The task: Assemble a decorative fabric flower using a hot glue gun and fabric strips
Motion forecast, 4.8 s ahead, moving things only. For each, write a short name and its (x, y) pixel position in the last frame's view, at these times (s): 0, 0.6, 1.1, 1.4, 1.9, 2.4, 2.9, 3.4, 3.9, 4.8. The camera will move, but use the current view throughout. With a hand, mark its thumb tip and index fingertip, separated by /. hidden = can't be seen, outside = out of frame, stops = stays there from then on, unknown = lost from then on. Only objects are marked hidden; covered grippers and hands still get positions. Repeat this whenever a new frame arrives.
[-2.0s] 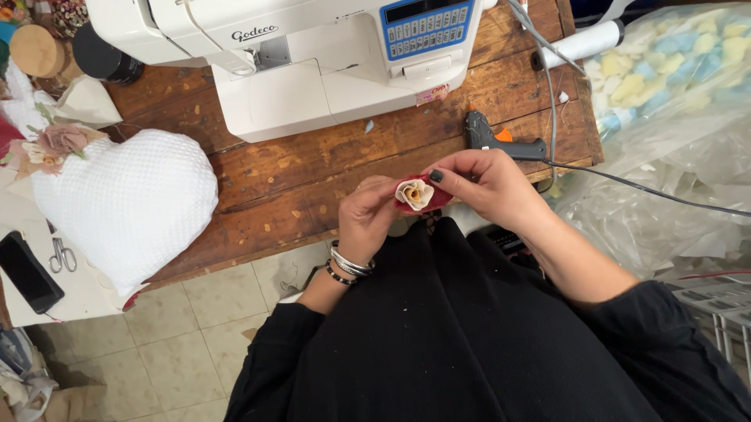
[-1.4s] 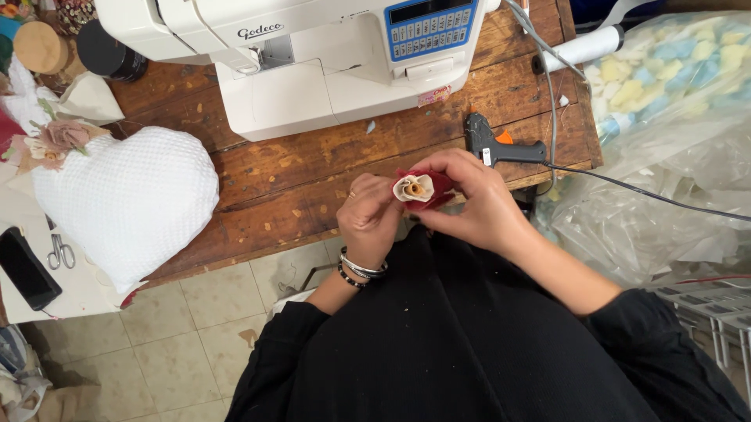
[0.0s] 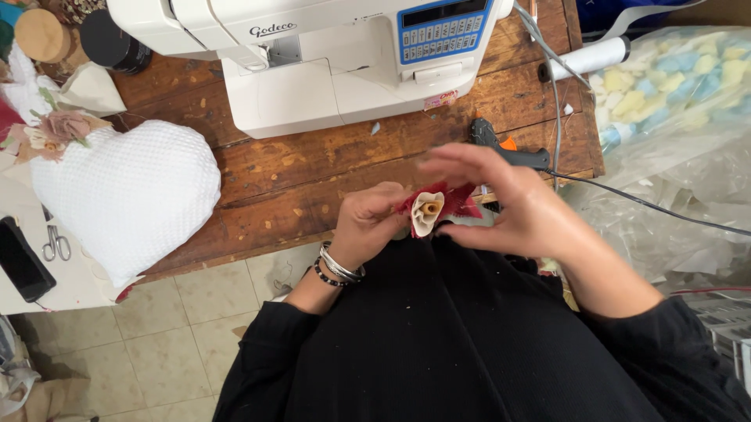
red and cream fabric flower: (431, 207) (420, 191) (422, 195) (427, 193) (439, 190) (427, 209) (416, 221) (418, 210) (431, 218) (404, 213)
left hand: (418, 216)/(421, 204) (413, 201)/(411, 185) (415, 196)/(413, 184) (416, 190)/(415, 189) (421, 203)/(418, 186) (417, 223)/(416, 205) (410, 226)/(413, 215) (417, 210)/(408, 210) (425, 213)/(419, 212) (400, 220)/(387, 191)
right hand: (447, 233)/(438, 147) (442, 183)/(446, 174) (440, 188)/(433, 174) (421, 220)/(428, 171) (429, 212)/(438, 167) (434, 219)/(442, 173) (466, 223)/(453, 152) (448, 194)/(446, 183) (453, 193)/(438, 192) (416, 225)/(417, 195)

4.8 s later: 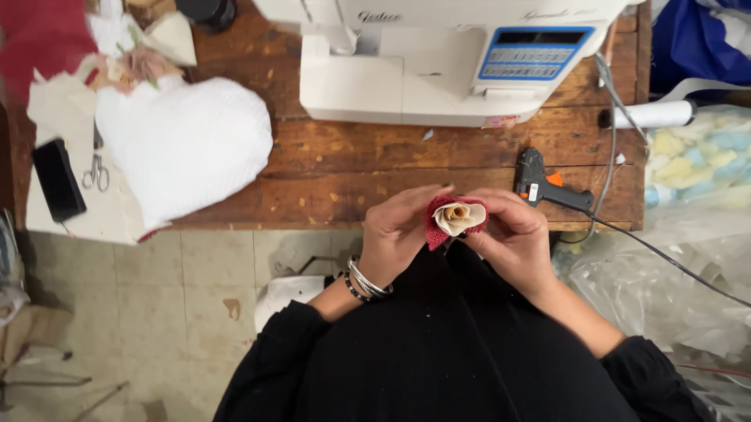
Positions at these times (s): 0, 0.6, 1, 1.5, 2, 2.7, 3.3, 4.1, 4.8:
red and cream fabric flower: (455, 218) (456, 210) (479, 208) (438, 177) (461, 177) (490, 191) (492, 192) (488, 184) (402, 174)
black hot glue gun with orange trigger: (544, 185) (544, 185) (544, 185) (537, 184) (564, 224) (545, 239) (538, 243) (540, 231) (535, 198)
left hand: (453, 223)/(448, 192) (454, 224)/(449, 216) (472, 223)/(470, 212) (448, 192)/(447, 189) (466, 191)/(464, 185) (494, 205)/(495, 202) (497, 205)/(496, 202) (493, 197)/(493, 192) (401, 191)/(402, 193)
right hand: (460, 233)/(468, 204) (458, 253)/(471, 192) (476, 224)/(487, 200) (546, 223)/(555, 180) (545, 239)/(553, 235) (534, 250)/(540, 244) (530, 255)/(543, 244) (533, 243)/(535, 242) (544, 220)/(558, 192)

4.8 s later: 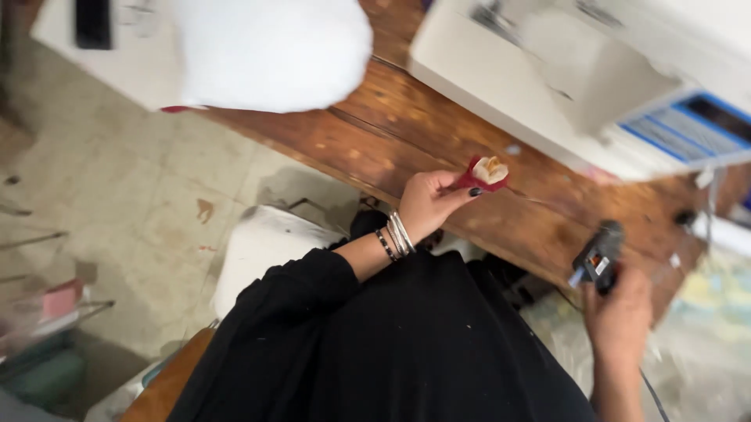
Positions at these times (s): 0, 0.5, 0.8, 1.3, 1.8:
red and cream fabric flower: (485, 175) (422, 140) (429, 135) (412, 138) (400, 130)
black hot glue gun with orange trigger: (600, 259) (580, 230) (566, 210) (538, 170) (538, 170)
left hand: (475, 191)/(472, 193) (410, 140)/(427, 131) (411, 136)/(411, 131) (394, 141)/(407, 127) (385, 153)/(397, 135)
right hand: (584, 279)/(613, 260) (538, 202)/(562, 179) (413, 182)/(411, 175) (383, 161)/(383, 146) (400, 144)/(397, 130)

